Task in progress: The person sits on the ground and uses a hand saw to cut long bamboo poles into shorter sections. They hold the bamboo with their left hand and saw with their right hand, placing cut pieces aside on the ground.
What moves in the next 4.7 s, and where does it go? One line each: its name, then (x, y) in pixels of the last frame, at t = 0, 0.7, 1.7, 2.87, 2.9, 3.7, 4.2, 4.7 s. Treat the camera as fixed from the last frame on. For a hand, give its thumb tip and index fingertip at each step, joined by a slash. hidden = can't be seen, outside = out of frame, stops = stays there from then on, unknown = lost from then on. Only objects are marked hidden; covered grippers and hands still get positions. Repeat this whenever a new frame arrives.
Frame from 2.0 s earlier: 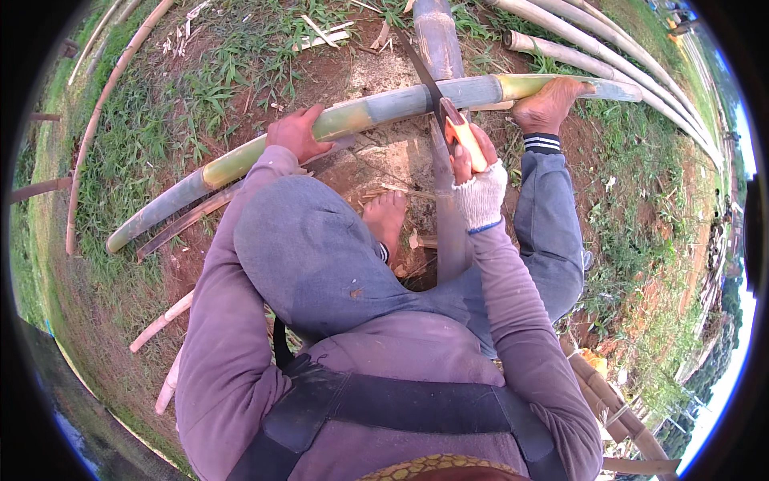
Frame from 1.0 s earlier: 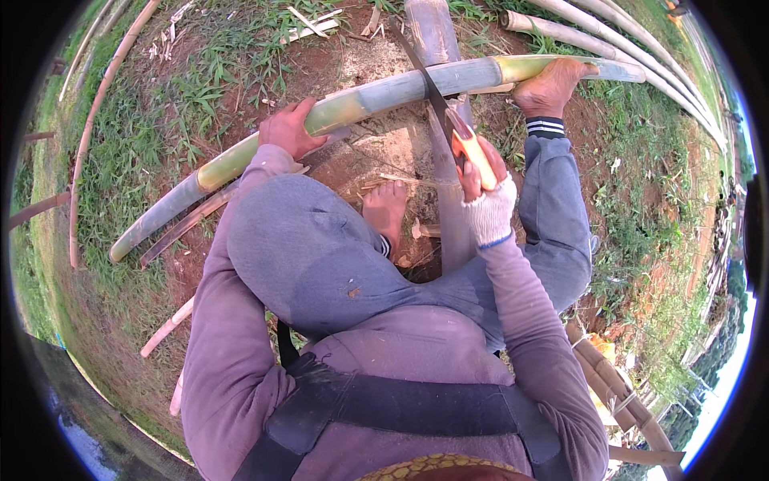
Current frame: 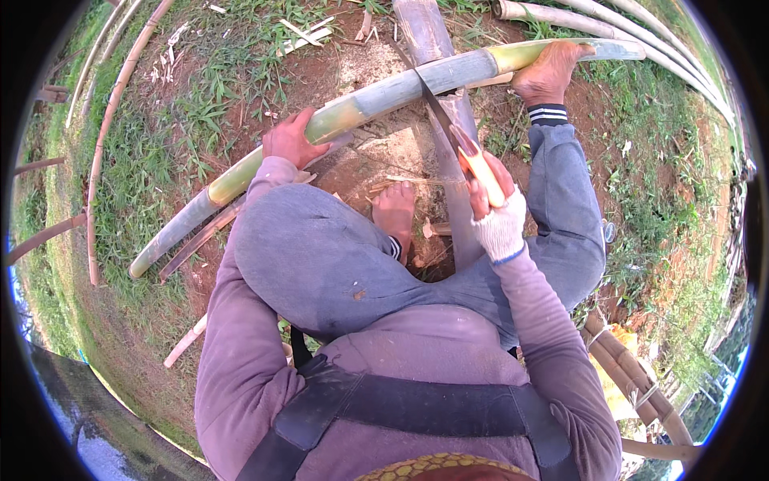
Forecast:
hand saw with orange handle: (447, 123) (428, 81) (428, 76) (453, 146) (450, 138) (451, 173) hidden hidden
long green bamboo section: (258, 162) (282, 145) (274, 150) (268, 157) (269, 158) (251, 206) (226, 243) (245, 365)
left hand: (327, 145)/(312, 110) (323, 149)/(310, 113) (323, 145)/(308, 108) (313, 153)/(297, 116) (313, 153)/(296, 116) (323, 177)/(321, 152) (336, 173)/(327, 157) (267, 343)/(247, 327)
right hand: (475, 182)/(487, 155) (436, 111)/(448, 93) (440, 102)/(450, 85) (482, 193)/(494, 166) (485, 203)/(497, 176) (433, 172)/(451, 128) (435, 146)/(437, 110) (414, 149)/(408, 132)

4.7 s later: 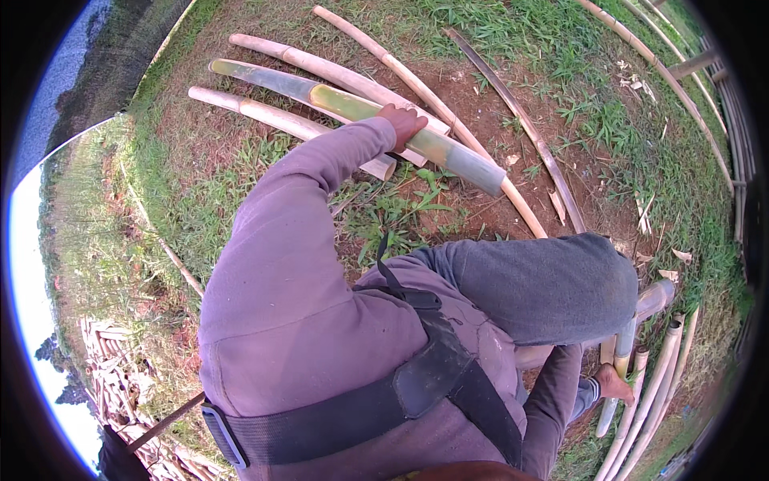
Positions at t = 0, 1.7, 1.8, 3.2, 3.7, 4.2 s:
green bamboo section with scuffed end: (620, 367) (624, 284) (615, 268) outside hidden hidden
left hand: (399, 148)/(417, 126) (582, 118)/(614, 120) (558, 103)/(588, 99) outside (547, 410)/(543, 427) (574, 391)/(576, 401)
right hand: (575, 305)/(587, 300) (519, 297)/(530, 296) (521, 297)/(534, 299) outside unknown

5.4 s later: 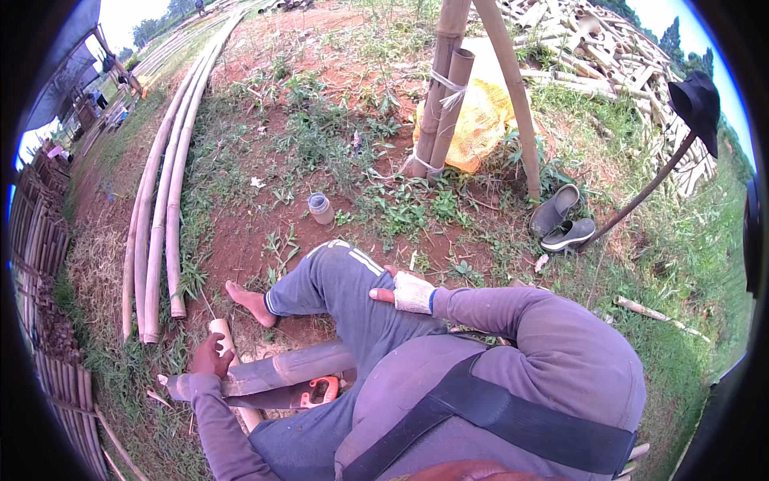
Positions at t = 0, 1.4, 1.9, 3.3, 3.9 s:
left hand: (231, 353)/(220, 337) (241, 369)/(230, 357) stops
right hand: (371, 293)/(386, 268) (324, 273)/(330, 256) stops

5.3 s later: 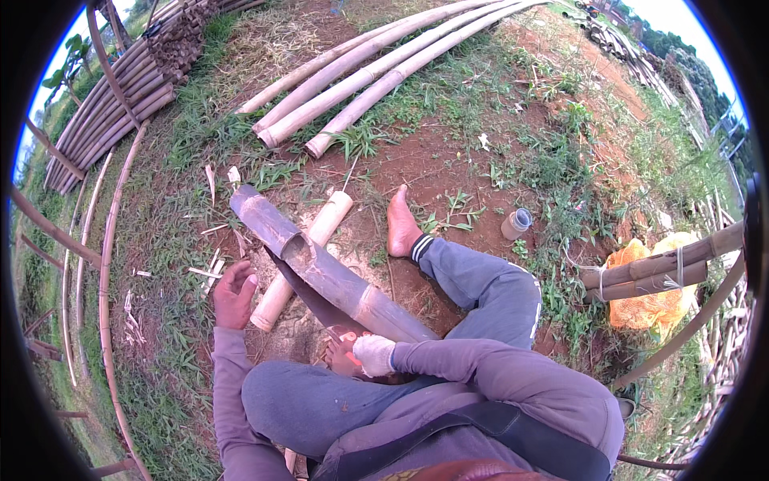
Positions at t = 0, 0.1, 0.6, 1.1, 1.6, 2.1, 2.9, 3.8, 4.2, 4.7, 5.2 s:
hand saw with orange handle: (324, 310) (326, 308) (317, 209) (349, 162) (406, 184) (451, 196) (452, 196) (434, 207) stops
long pale bamboo pole: (396, 75) (396, 75) (396, 75) (396, 75) (396, 75) (396, 75) (437, 95) (366, 202) (329, 240) (292, 248) (332, 202)
left hand: (253, 277)/(247, 262) (253, 291)/(246, 280) (237, 310)/(234, 309) (244, 329)/(242, 327) (273, 279)/(266, 272) (339, 209)/(332, 184) (385, 186)/(371, 172) (247, 432)/(245, 407) (243, 404)/(206, 359) (217, 443)/(195, 422) (308, 440)/(287, 438)
right hand: (366, 369)/(353, 353) (355, 365)/(344, 343) (359, 260)/(347, 223) (376, 186)/(366, 170) (443, 238)/(442, 204) (444, 243)/(450, 221) (438, 246)/(447, 227) (437, 152)/(421, 166) (324, 211)/(317, 217) (389, 294)/(389, 276) (441, 263)/(441, 239)

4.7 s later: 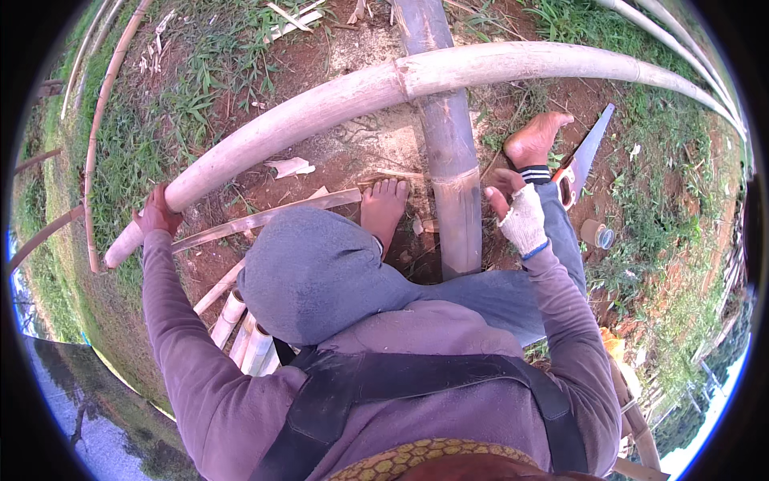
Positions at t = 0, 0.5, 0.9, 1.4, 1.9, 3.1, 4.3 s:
hand saw with orange handle: (582, 161) (582, 161) (582, 161) (582, 161) (582, 161) (589, 158) (514, 113)
long pale bamboo pole: (451, 69) (472, 44) (472, 44) (472, 44) (472, 44) (472, 44) (477, 49)
thin pale bamboo strip: (221, 286) (214, 293) (216, 307) (194, 334) (180, 230) (253, 152) (280, 138)
left hand: (178, 216)/(166, 183) (275, 251)/(256, 239) (270, 247)/(267, 238) (295, 236)/(291, 204) (316, 160)/(308, 134) (341, 95)/(336, 71) (373, 77)/(366, 59)
right hand: (487, 192)/(498, 174) (535, 203)/(553, 185) (438, 199)/(436, 170) (366, 179)/(345, 158) (403, 126)/(387, 101) (555, 180)/(565, 178) (515, 199)/(528, 188)

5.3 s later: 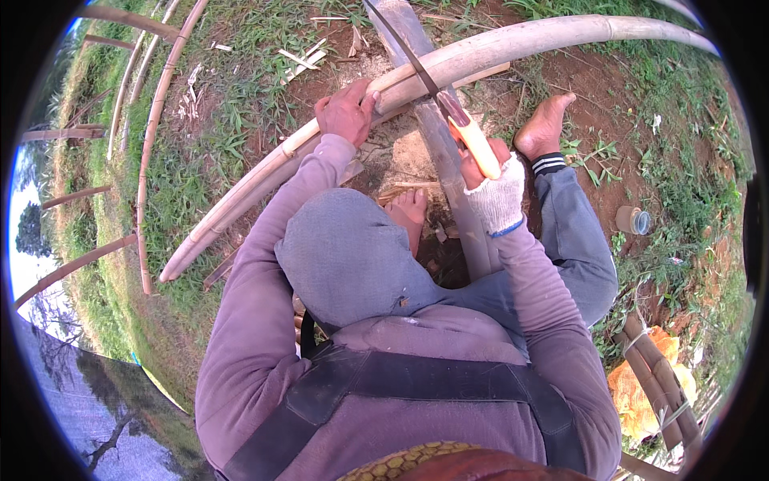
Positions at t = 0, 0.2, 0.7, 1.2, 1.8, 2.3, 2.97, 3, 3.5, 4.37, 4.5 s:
hand saw with orange handle: (435, 94) (440, 106) (423, 94) (405, 99) (371, 121) (437, 161) (395, 117) (375, 104) (392, 116) (415, 158) (440, 191)
long pale bamboo pole: (463, 60) (461, 58) (451, 64) (439, 67) (429, 70) (412, 78) (424, 75) (425, 75) (424, 76) (428, 68) (439, 69)
thin pale bamboo strip: (282, 155) (278, 158) (275, 201) (244, 251) stops
left hand: (375, 94)/(366, 81) (373, 95)/(364, 82) (351, 167)/(344, 142) (338, 145)/(321, 106) (323, 156)/(312, 118) (325, 157)/(314, 123) (329, 153)/(318, 117) stops
right hand: (469, 162)/(471, 158) (480, 183)/(484, 178) (464, 154)/(479, 135) (459, 152)/(470, 124) (429, 159)/(447, 128) (472, 238)/(484, 210) (449, 177)/(460, 151) (439, 154)/(450, 130) (448, 167)/(461, 143) (468, 230)/(480, 200) (476, 254)/(487, 225)

